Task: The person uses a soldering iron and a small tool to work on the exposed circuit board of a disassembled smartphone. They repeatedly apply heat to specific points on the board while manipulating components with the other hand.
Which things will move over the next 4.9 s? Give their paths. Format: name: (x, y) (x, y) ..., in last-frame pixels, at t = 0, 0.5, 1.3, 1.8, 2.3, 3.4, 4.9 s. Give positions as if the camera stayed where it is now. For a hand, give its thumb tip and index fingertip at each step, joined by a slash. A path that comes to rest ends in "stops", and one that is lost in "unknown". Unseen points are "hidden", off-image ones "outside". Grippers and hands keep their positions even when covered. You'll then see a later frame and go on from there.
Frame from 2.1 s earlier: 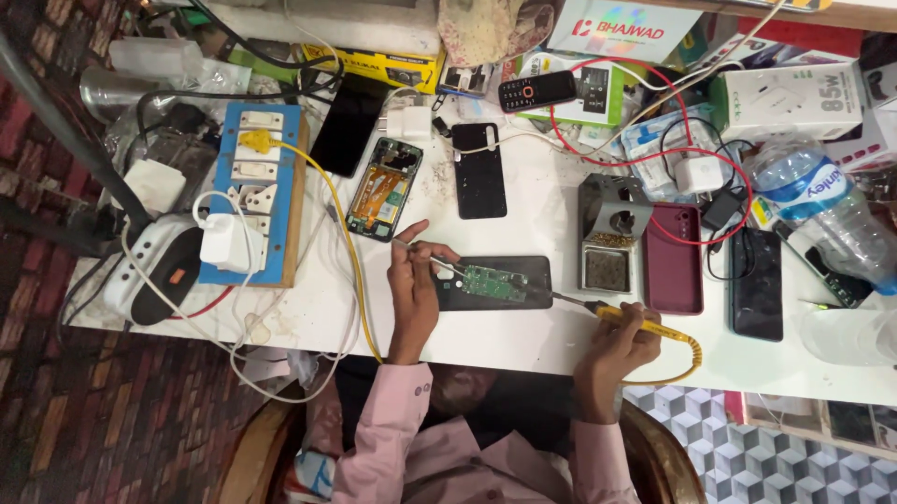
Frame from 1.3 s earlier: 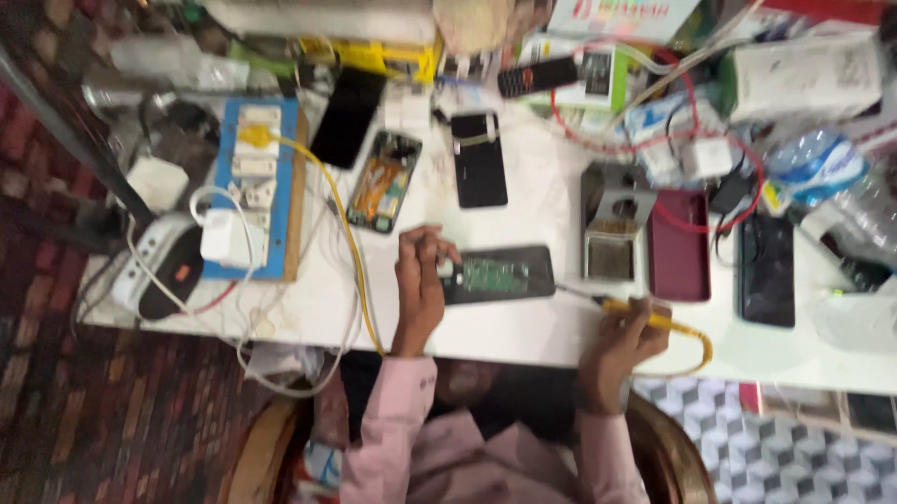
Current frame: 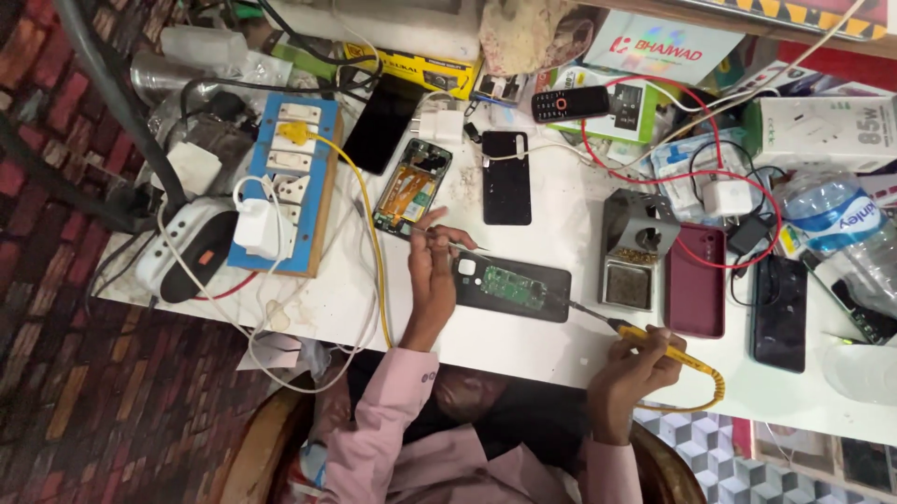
metal tweezers: (451, 244) (466, 258) (465, 250) hidden hidden (482, 260) (472, 256)
left hand: (438, 234)/(450, 221) (457, 237)/(471, 230) (450, 214)/(468, 208) (497, 287)/(496, 249) (495, 291)/(494, 258) (475, 239)/(483, 224) (465, 235)/(471, 235)

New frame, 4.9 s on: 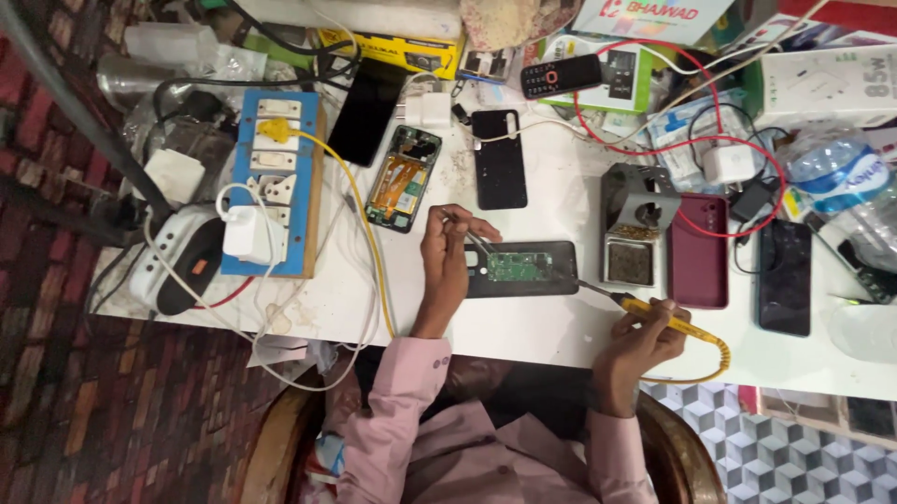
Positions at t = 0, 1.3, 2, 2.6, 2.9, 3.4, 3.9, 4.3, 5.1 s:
yellow soldering iron: (638, 307) (616, 298) (606, 290) (608, 297) (609, 293) (603, 293) (614, 296) (602, 293) (601, 297)
left hand: (463, 214)/(469, 213) (474, 227)/(480, 218) stops
right hand: (671, 299)/(651, 304) (649, 295)/(632, 297) (634, 287)/(617, 291) (640, 291)/(623, 294) (637, 289)/(621, 289) (634, 289)/(616, 294) (648, 296)/(631, 294) (634, 289)/(617, 294) (633, 293)/(618, 302)

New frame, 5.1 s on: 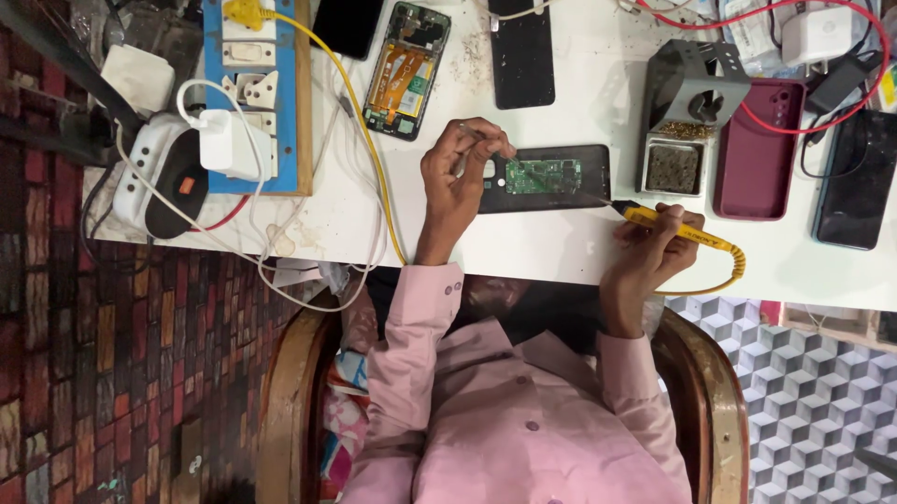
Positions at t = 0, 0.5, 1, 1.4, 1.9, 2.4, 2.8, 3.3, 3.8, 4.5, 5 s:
yellow soldering iron: (641, 216) (661, 226) (657, 220) (652, 223) (651, 217) (646, 214) (646, 214) (652, 229) (649, 231) (660, 232) (658, 228)
right hand: (681, 211)/(660, 221) (704, 225)/(685, 226) (700, 213)/(679, 221) (700, 222)/(683, 226) (694, 215)/(673, 222) (684, 214)/(666, 220) (687, 215)/(668, 219) (700, 226)/(680, 231) (691, 225)/(670, 235) (703, 231)/(681, 234) (699, 226)/(682, 231)

